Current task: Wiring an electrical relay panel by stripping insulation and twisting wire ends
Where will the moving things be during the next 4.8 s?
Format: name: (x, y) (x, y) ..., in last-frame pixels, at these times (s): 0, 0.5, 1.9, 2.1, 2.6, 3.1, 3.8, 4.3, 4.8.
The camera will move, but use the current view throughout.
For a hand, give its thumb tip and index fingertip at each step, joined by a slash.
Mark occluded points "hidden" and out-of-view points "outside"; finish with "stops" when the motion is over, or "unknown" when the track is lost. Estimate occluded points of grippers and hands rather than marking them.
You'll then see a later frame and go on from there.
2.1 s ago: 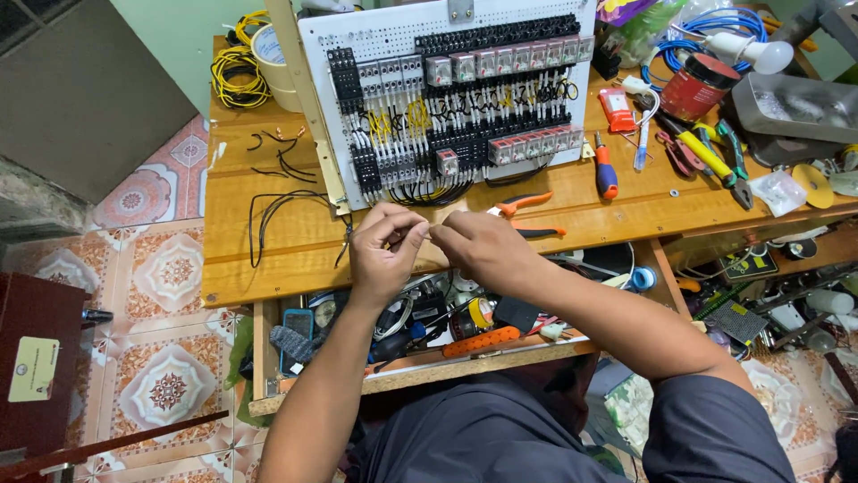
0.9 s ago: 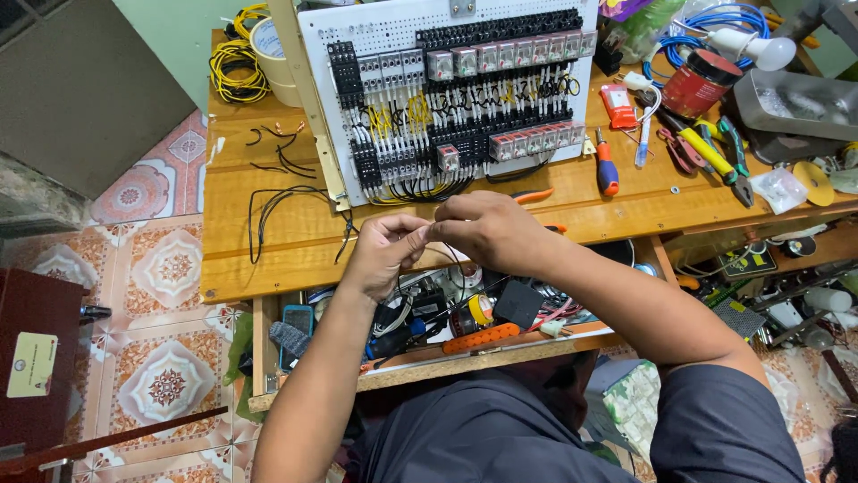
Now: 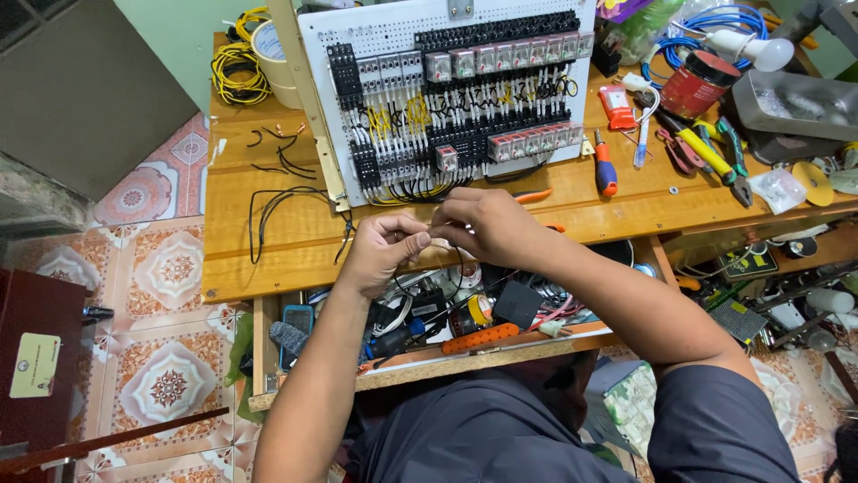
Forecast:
short black wire with stripped copper ends: (460, 279) (457, 273) (464, 275) (467, 275) (466, 270) (461, 273) (438, 272) (455, 267) (454, 269)
left hand: (434, 235)/(431, 229) (435, 230)/(433, 223) (429, 223)/(436, 219) (429, 228)/(434, 226) (430, 226)/(432, 221) (431, 223)/(431, 218) (420, 215)/(418, 211) (443, 243)/(445, 237) (437, 231)/(439, 232)
right hand: (432, 233)/(438, 229) (433, 223)/(437, 226) (442, 231)/(443, 227) (442, 232)/(437, 227) (437, 229)/(435, 226) (433, 224)/(426, 212) (430, 225)/(425, 219) (441, 236)/(451, 233) (440, 240)/(439, 245)

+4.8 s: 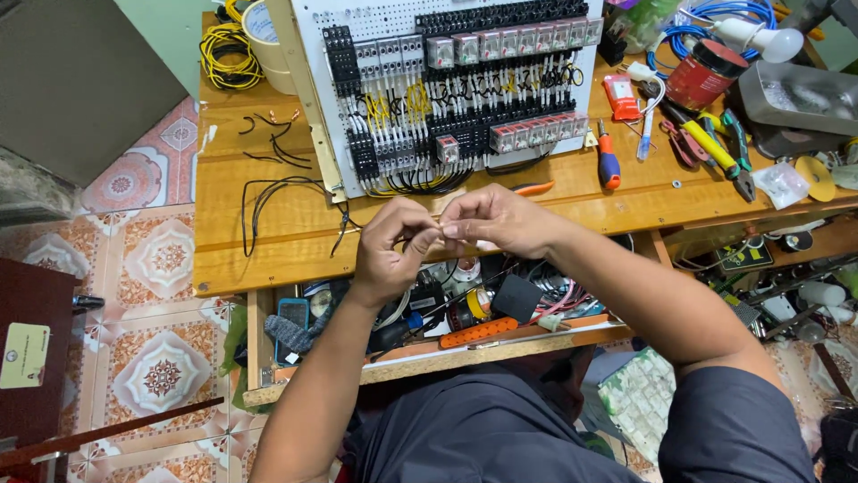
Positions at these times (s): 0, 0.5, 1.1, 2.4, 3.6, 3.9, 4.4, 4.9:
short black wire with stripped copper ends: (454, 266) (456, 261) (449, 258) (451, 260) (422, 240) (417, 248) (417, 254) (442, 262)
left hand: (437, 227)/(438, 227) (423, 210)/(426, 202) (431, 223)/(432, 219) (434, 221)/(432, 219) (422, 211)/(423, 202) (421, 210)/(418, 203) (416, 208)/(418, 204) (437, 249)/(444, 242)
right hand: (440, 235)/(438, 241) (432, 219)/(427, 217) (442, 219)/(441, 214) (437, 223)/(442, 218) (428, 209)/(426, 205) (429, 218)/(424, 213) (426, 217)/(424, 211) (441, 238)/(438, 228)

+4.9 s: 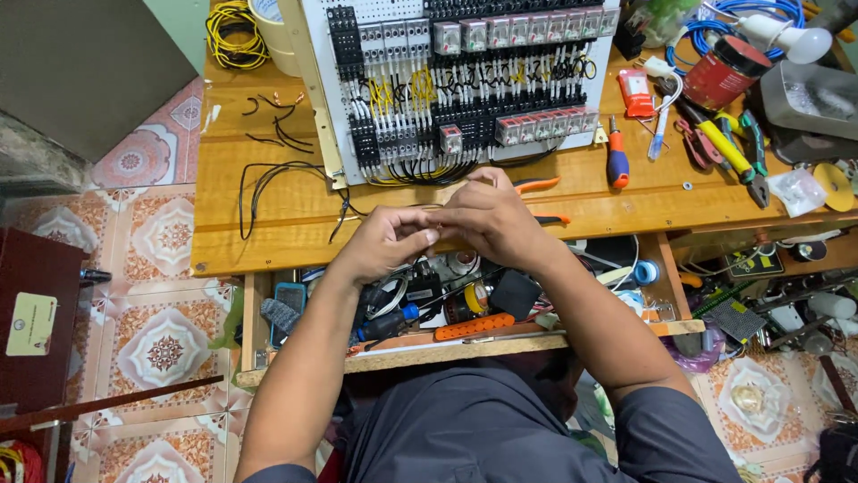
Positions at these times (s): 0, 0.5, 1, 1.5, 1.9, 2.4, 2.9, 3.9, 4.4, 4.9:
short black wire with stripped copper ends: (440, 252) (462, 248) (464, 235) (442, 218) (461, 239) (434, 196) (457, 238) stops
left hand: (435, 239)/(443, 232) (439, 223)/(443, 214) (429, 210)/(432, 207) (425, 208)/(427, 205) (435, 225)/(440, 218) (415, 197)/(420, 195) (423, 202)/(428, 202) (438, 208)/(440, 206) stops
right hand: (439, 227)/(437, 218) (444, 217)/(444, 213) (449, 205)/(450, 200) (441, 208)/(443, 200) (451, 206)/(448, 204) (435, 214)/(434, 211) (446, 204)/(445, 201) (446, 205)/(449, 201) (445, 196)/(437, 200) (440, 199)/(435, 203)

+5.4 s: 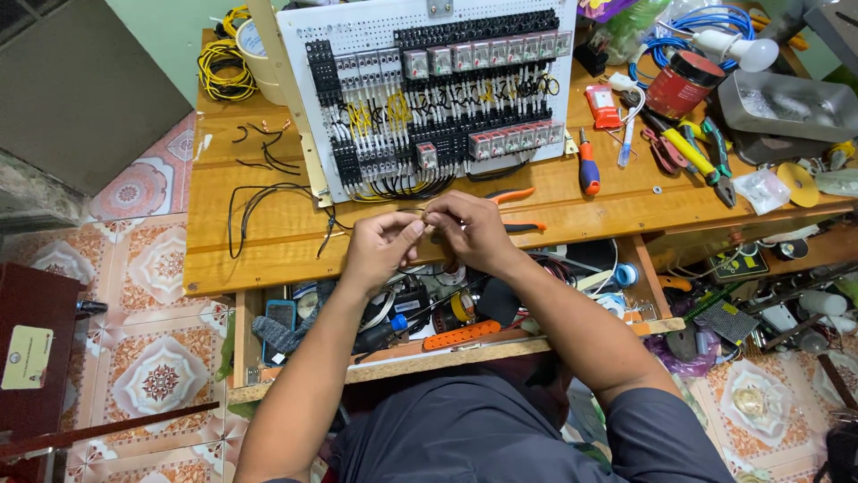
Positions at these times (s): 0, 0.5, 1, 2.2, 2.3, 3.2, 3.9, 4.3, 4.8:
short black wire with stripped copper ends: (449, 250) (442, 251) (447, 248) (437, 250) (439, 250) (438, 250) (441, 247) (441, 228) (443, 228)
orange-handled long-nose pliers: (508, 211) (508, 211) (508, 211) (508, 211) (508, 211) (508, 211) (508, 211) (481, 214) (513, 202)
left hand: (421, 225)/(424, 220) (419, 227)/(420, 227) (412, 221)/(413, 215) (421, 226)/(422, 227) (417, 223)/(417, 223) (415, 223)/(416, 222) (417, 218)/(417, 216) (384, 206)/(392, 198) (379, 200)/(387, 192)
right hand: (428, 214)/(423, 215) (426, 224)/(428, 229) (434, 213)/(423, 191) (429, 219)/(432, 224) (425, 219)/(430, 222) (424, 215)/(420, 219) (425, 210)/(422, 210) (495, 245)/(492, 198) (506, 227)/(504, 192)

